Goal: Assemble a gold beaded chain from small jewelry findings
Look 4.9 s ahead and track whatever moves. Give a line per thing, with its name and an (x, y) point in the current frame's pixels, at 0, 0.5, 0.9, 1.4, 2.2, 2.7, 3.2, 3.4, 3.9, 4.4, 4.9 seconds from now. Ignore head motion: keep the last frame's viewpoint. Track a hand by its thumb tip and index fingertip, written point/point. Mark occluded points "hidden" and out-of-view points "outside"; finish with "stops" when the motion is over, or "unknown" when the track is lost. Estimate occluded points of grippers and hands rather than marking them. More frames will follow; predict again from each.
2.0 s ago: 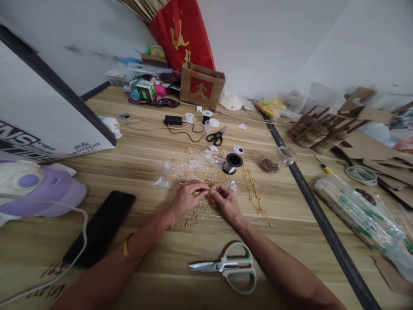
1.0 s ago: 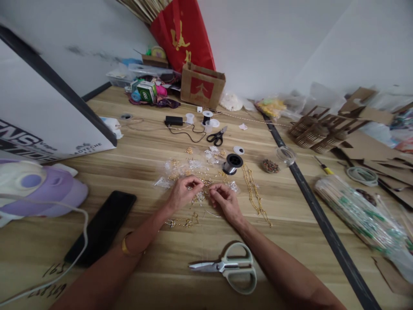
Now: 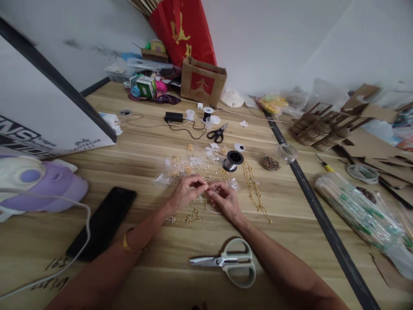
thin beading wire: (206, 196) (206, 199) (205, 202) (207, 206) (208, 206) (210, 191) (210, 185) (209, 186) (211, 187) (215, 185) (207, 186)
left hand: (207, 187)/(208, 189) (209, 188)/(210, 189) (211, 196)/(208, 197) (208, 195)/(204, 195) (206, 190)/(204, 189) (202, 183)/(201, 182) (204, 183)/(202, 184) (207, 186)/(205, 187) (210, 191)/(207, 191) (208, 187)/(205, 188) (208, 187)/(206, 188)
right hand: (209, 192)/(209, 190) (211, 191)/(210, 192) (212, 189)/(211, 190) (221, 198)/(219, 200) (226, 209)/(223, 212) (229, 194)/(228, 199) (221, 187)/(220, 189) (215, 186)/(214, 187) (216, 184)/(217, 185) (230, 184)/(227, 173) (210, 188)/(207, 178)

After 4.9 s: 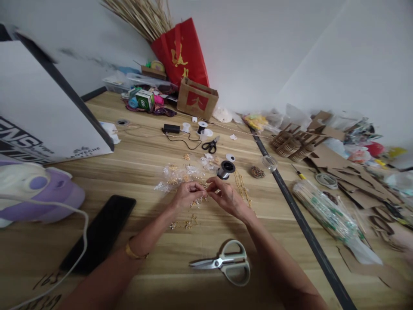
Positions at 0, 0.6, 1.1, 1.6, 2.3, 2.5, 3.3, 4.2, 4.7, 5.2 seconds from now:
thin beading wire: (206, 192) (207, 196) (208, 198) (210, 198) (210, 197) (211, 196) (209, 196) (209, 198) stops
right hand: (209, 193)/(206, 185) (209, 192)/(209, 196) (210, 193)/(209, 193) (212, 191)/(212, 193) (213, 192)/(214, 194) (214, 192)/(214, 194) (210, 194)/(211, 193) (208, 196)/(207, 197) stops

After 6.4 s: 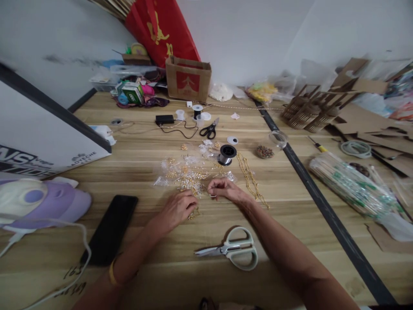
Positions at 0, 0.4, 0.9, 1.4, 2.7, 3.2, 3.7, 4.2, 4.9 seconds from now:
thin beading wire: (211, 195) (211, 196) (210, 196) (203, 196) (199, 198) stops
gold beaded chain: (192, 214) (192, 215) (192, 213) (190, 209) (183, 211) (183, 210) (184, 210) (186, 210) hidden
left hand: (195, 204)/(196, 209) (196, 205)/(194, 211) (195, 202)/(197, 205) (197, 200)/(197, 200) (195, 198)/(194, 196) (194, 198)/(193, 195) (196, 199)/(195, 197) (197, 201)/(198, 199) (197, 202)/(198, 202)
right hand: (208, 193)/(210, 195) (208, 193)/(210, 195) (207, 194)/(209, 196) (203, 197)/(205, 200) (201, 202)/(201, 204) stops

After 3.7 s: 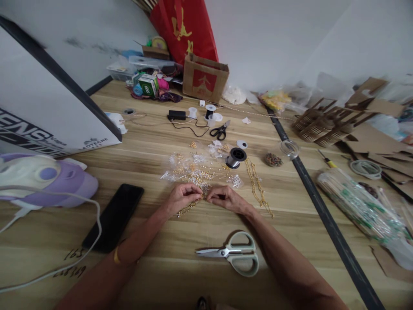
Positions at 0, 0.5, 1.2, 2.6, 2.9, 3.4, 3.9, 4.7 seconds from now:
left hand: (203, 197)/(202, 195) (203, 199)/(204, 198) (204, 200)/(204, 201) (203, 200)/(205, 202) (199, 202)/(205, 206) (204, 200)/(206, 201) (204, 200)/(205, 200) (206, 200)/(205, 204)
right hand: (208, 201)/(207, 203) (208, 201)/(206, 203) (206, 201)/(207, 203) (201, 203)/(205, 202) (202, 201)/(206, 202) (206, 198)/(208, 202) (213, 191)/(214, 197) (211, 189)/(216, 196)

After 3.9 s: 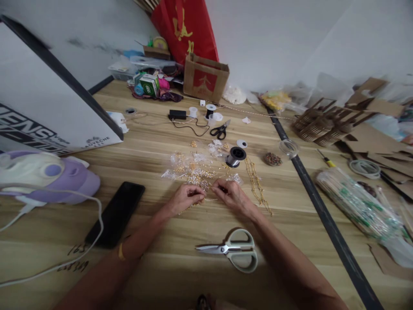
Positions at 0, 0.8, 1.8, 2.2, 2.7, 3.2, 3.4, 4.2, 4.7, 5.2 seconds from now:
right hand: (213, 189)/(215, 195) (212, 187)/(216, 194) (214, 184)/(218, 190) (214, 185)/(218, 191) (213, 185)/(217, 192) (217, 191)/(213, 193) (217, 190)/(212, 193) (207, 197)/(204, 197) (207, 196)/(205, 198) (209, 196)/(207, 197)

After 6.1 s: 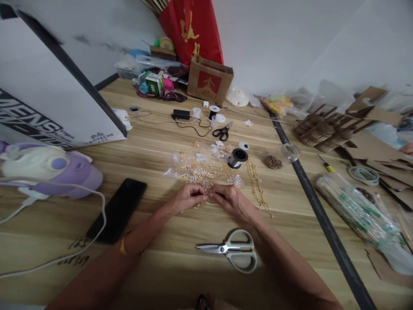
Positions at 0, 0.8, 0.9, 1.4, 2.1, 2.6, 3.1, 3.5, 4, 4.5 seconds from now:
thin beading wire: (210, 203) (210, 204) (211, 204) (215, 195) (215, 199) (215, 198) (216, 198) (216, 196) stops
left hand: (210, 199)/(206, 200) (210, 199)/(206, 202) (210, 198)/(207, 201) (208, 194)/(207, 196) (212, 196)/(209, 198) (214, 196)/(210, 200) (214, 197)/(210, 201) (216, 197)/(213, 199) stops
right hand: (211, 195)/(209, 200) (211, 194)/(210, 198) (213, 194)/(212, 196) (229, 195)/(224, 199) (222, 196)/(218, 199) (221, 193)/(218, 195) (220, 194)/(220, 197) (220, 194)/(220, 199) (219, 193)/(215, 191) (217, 192)/(214, 191)

